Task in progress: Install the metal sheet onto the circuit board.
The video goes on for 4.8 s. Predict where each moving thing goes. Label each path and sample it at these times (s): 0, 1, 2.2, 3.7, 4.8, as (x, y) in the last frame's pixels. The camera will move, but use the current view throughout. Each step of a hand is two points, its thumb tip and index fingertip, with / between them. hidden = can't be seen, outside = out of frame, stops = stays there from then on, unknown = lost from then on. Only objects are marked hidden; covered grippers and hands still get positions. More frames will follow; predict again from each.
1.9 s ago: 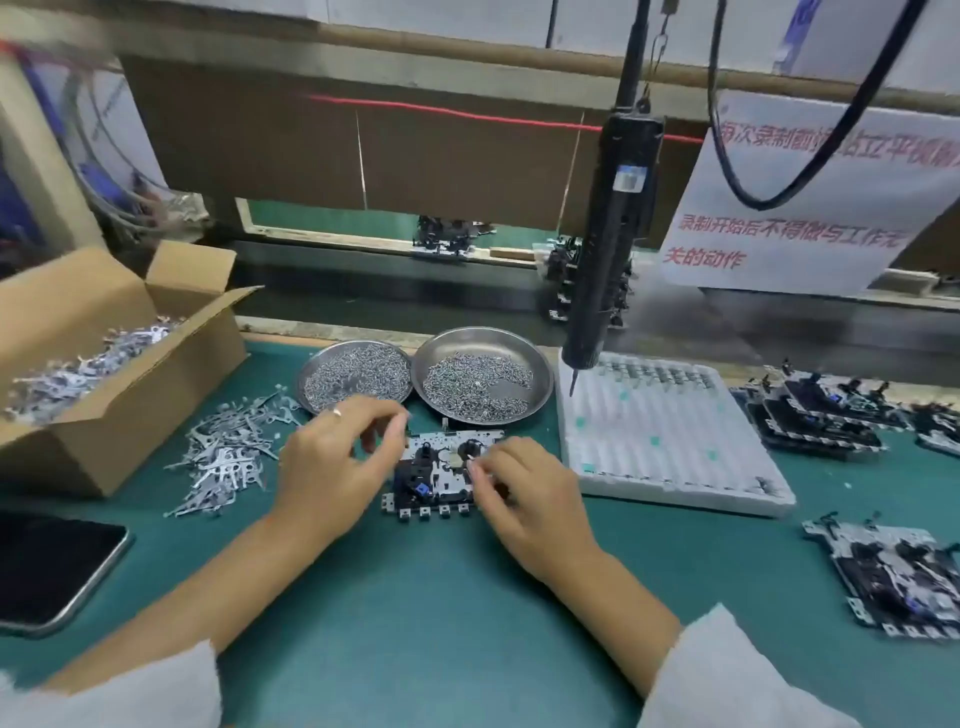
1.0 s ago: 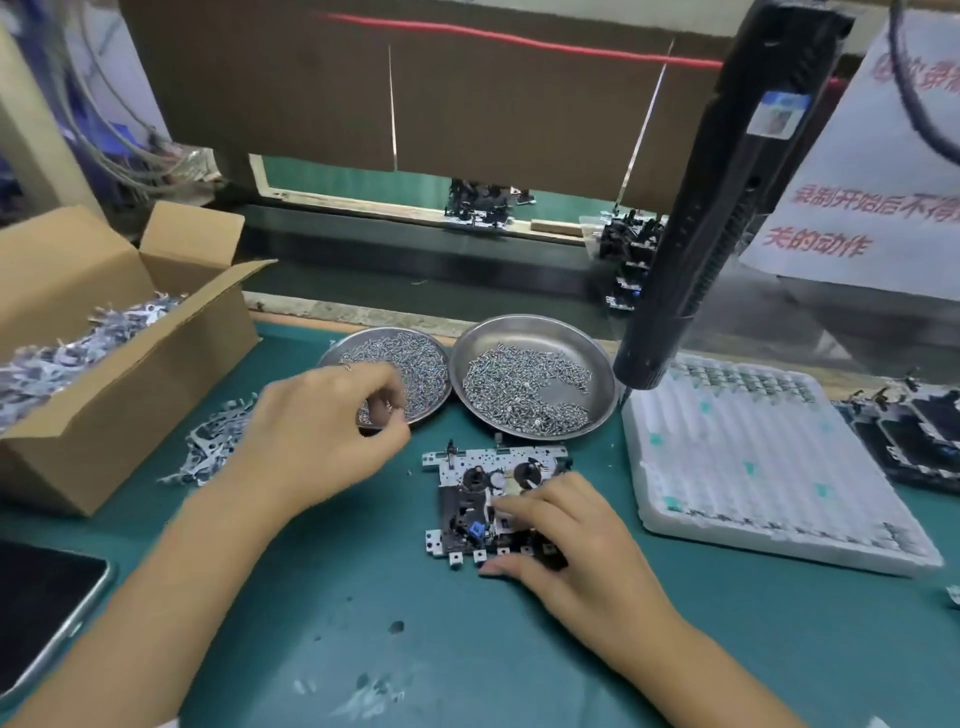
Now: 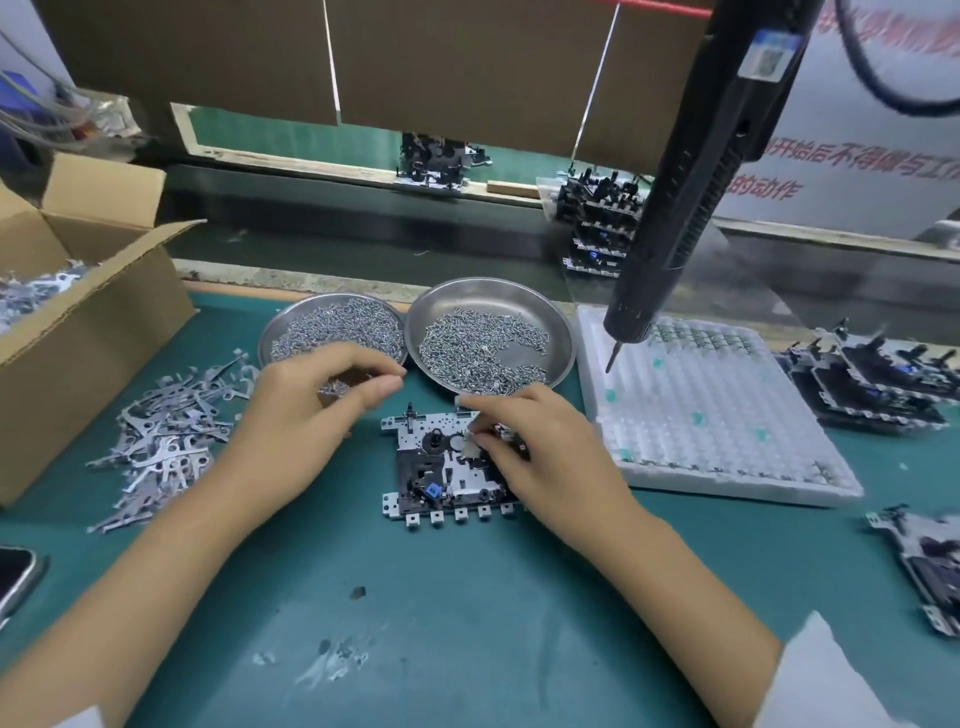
left hand: (397, 383)/(408, 377) (446, 415)/(457, 393) (467, 434)/(463, 401) (429, 398)/(423, 376) (445, 407)/(444, 381)
right hand: (479, 431)/(456, 392) (483, 406)/(475, 386) (471, 433)/(457, 435) (598, 377)/(583, 371) (696, 325)/(673, 330)

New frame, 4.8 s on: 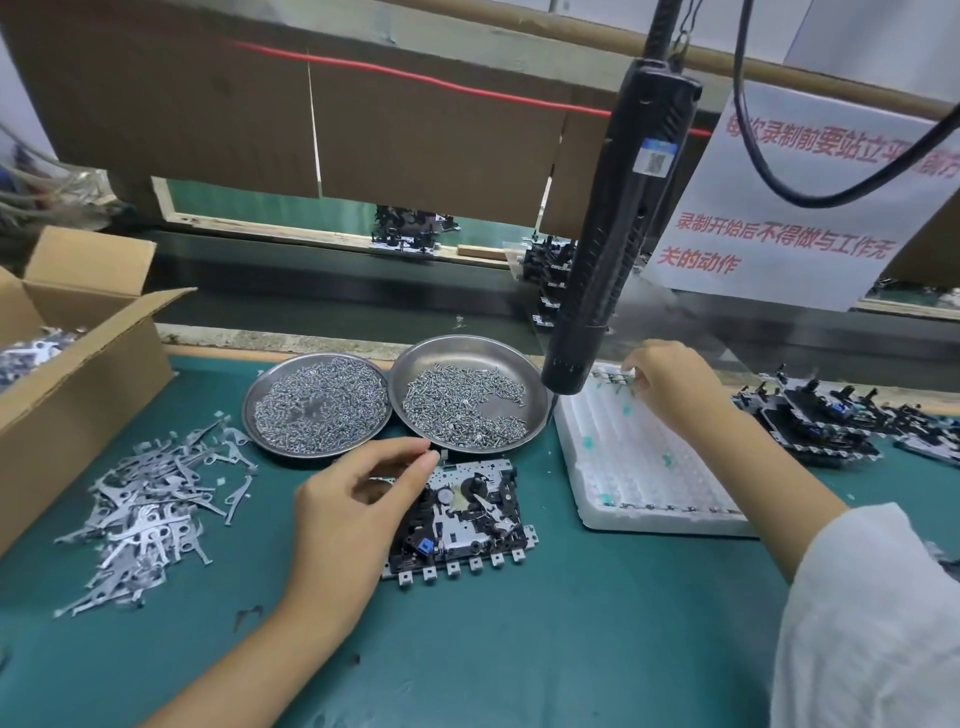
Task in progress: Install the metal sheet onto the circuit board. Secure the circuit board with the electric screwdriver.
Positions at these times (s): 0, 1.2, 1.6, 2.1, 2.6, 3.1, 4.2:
small green and silver component: (627, 372) (468, 477) (449, 481) hidden hidden hidden hidden
left hand: (437, 460)/(437, 435) (467, 490)/(469, 467) (474, 490)/(459, 453) (442, 482)/(448, 458) (431, 488)/(443, 487) (427, 517)/(452, 502) (467, 562)/(472, 531)
right hand: (656, 373)/(636, 378) (473, 486)/(468, 461) (468, 494)/(458, 471) (468, 535)/(457, 518) (461, 546)/(451, 536) (459, 548)/(452, 540) (578, 324)/(667, 271)

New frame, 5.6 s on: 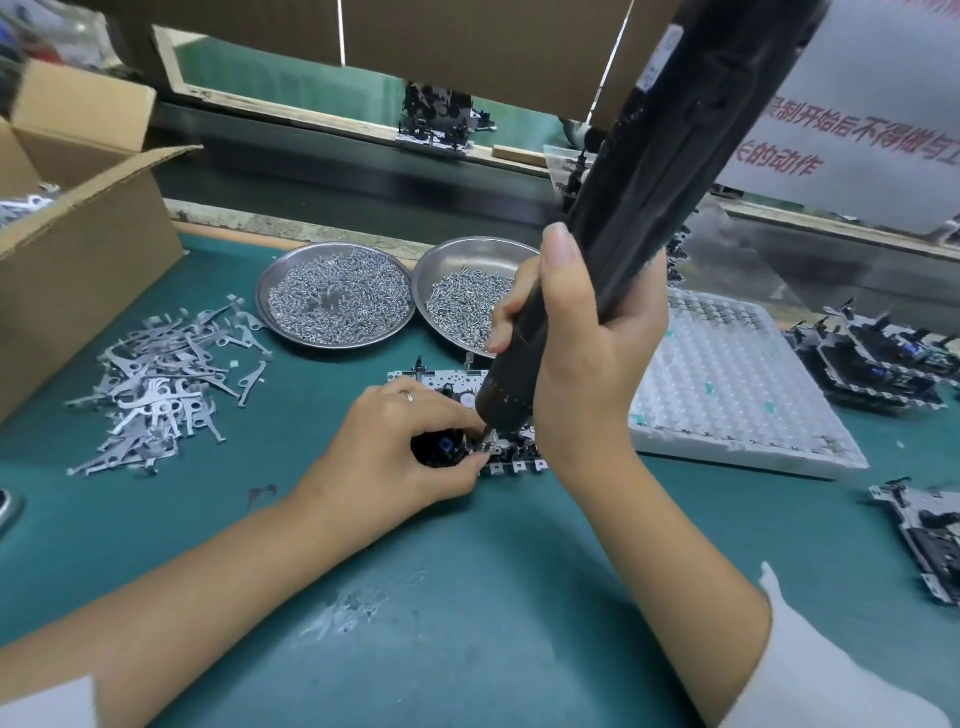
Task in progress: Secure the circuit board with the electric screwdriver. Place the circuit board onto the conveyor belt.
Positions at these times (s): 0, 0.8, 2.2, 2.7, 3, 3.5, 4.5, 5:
black and silver circuit board: (470, 425) (466, 425) (467, 424) (450, 440) (589, 545) (944, 519) outside outside
black electric screwdriver: (638, 188) (636, 188) (759, 83) stops
black and silver circuit board: hidden hidden (654, 181) (654, 181) (654, 181) (654, 181) (654, 181) (653, 151)
left hand: (486, 458)/(489, 433) (479, 461)/(485, 435) (421, 355)/(439, 340) (366, 330)/(400, 320) (360, 322)/(395, 321) (378, 329)/(411, 335) (523, 211)/(540, 193) unknown
right hand: (545, 228)/(567, 247) (540, 237)/(557, 251) (443, 398)/(561, 308) (397, 478)/(457, 354) (573, 614)/(586, 470) (934, 541)/outside (607, 381)/(595, 354) unknown

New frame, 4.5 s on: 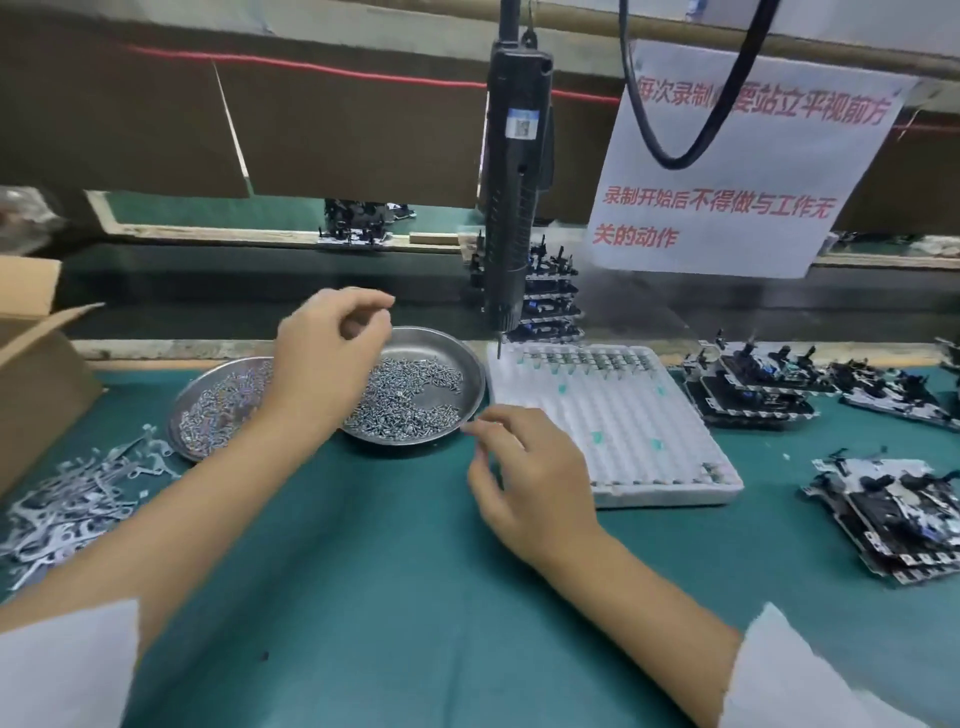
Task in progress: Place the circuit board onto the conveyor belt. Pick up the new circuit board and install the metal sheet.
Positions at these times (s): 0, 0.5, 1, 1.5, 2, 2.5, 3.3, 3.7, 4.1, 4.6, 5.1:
black and silver circuit board: (528, 258) (511, 236) (492, 213) (377, 468) (352, 505) (342, 501) (359, 502) stops
thin silver metal sheet: hidden hidden hidden hidden hidden (237, 500) (356, 478) (357, 488) (352, 510) (357, 511) (360, 512)

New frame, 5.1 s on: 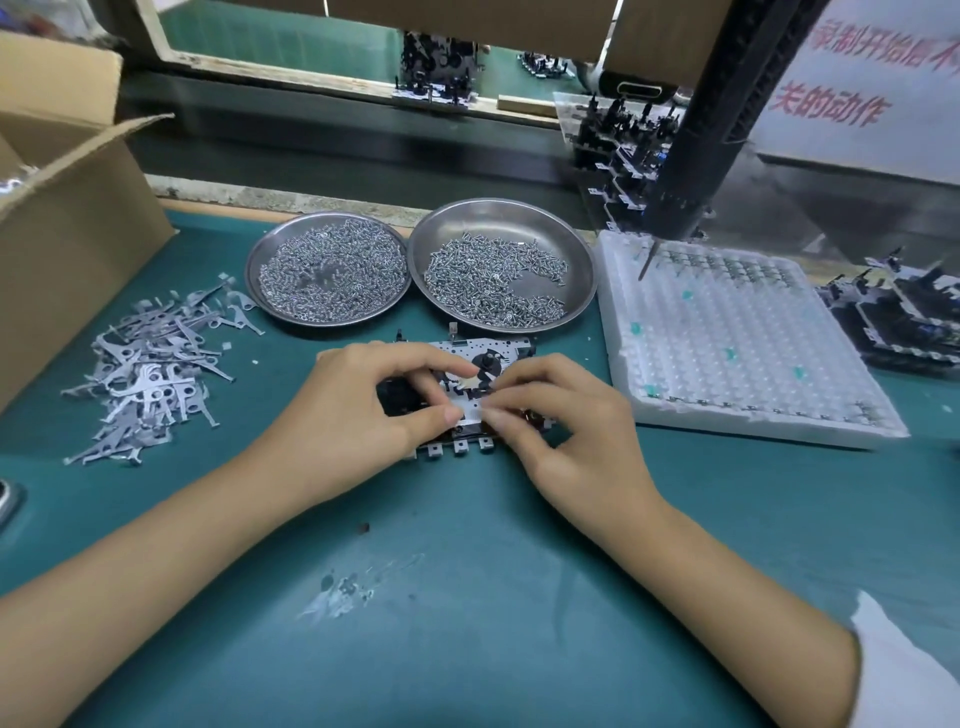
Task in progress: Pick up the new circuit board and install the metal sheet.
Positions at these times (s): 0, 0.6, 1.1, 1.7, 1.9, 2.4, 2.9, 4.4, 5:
left hand: (464, 411)/(485, 372) (387, 299)/(393, 284) (346, 276)/(352, 279) (394, 269)/(401, 259) (459, 280)/(461, 252) (486, 297)/(481, 244) (490, 301)/(467, 205) (451, 284)/(458, 292) (450, 299)/(456, 274)
right hand: (496, 403)/(487, 401) (521, 375)/(507, 374) (518, 375)/(507, 375) (501, 306)/(486, 285) (453, 308)/(446, 269) (489, 319)/(481, 296) (493, 318)/(482, 294) (498, 275)/(488, 295) (523, 295)/(515, 289)

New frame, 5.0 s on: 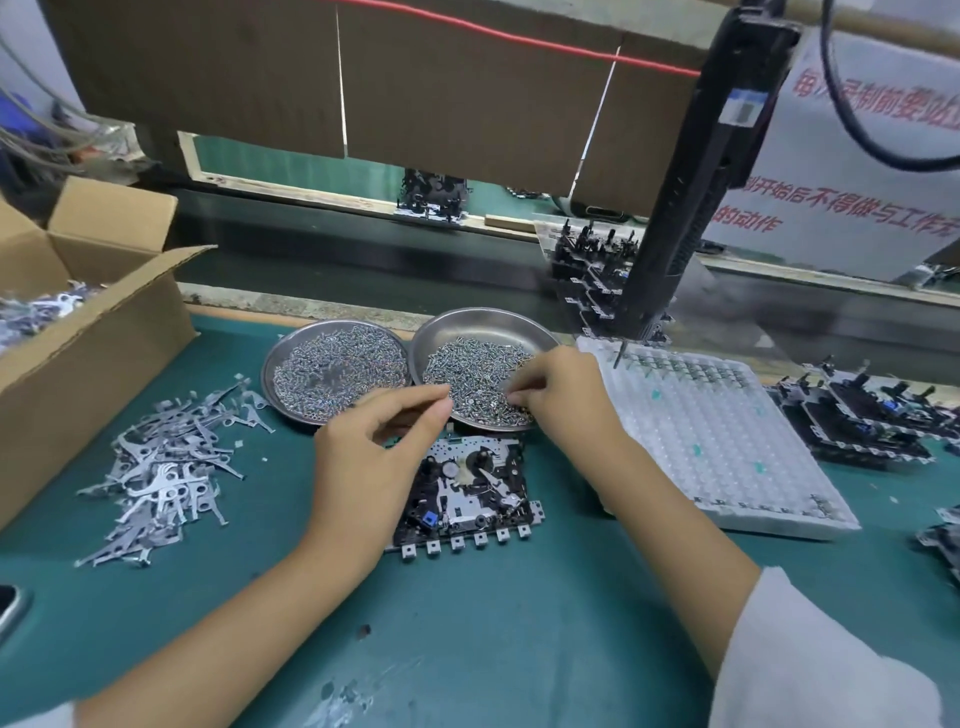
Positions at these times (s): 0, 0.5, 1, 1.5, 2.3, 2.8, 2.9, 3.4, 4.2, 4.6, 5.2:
small green and silver component: hidden hidden hidden hidden hidden hidden hidden hidden hidden (641, 352) (515, 432)
left hand: (449, 406)/(455, 386) (468, 420)/(469, 396) (472, 427)/(474, 401) (490, 437)/(488, 413) (496, 444)/(493, 425) (496, 446)/(496, 428) (497, 449)/(498, 426) (501, 454)/(510, 425) (477, 432)/(476, 409) (475, 436)/(478, 407) (492, 450)/(490, 425)
right hand: (510, 394)/(503, 389) (494, 401)/(506, 376) (509, 389)/(507, 375) (500, 425)/(500, 404) (501, 425)/(500, 409) (501, 430)/(500, 413) (501, 431)/(500, 412) (500, 435)/(482, 419) (676, 359)/(663, 357) (676, 348)/(648, 355) (508, 451)/(515, 416)

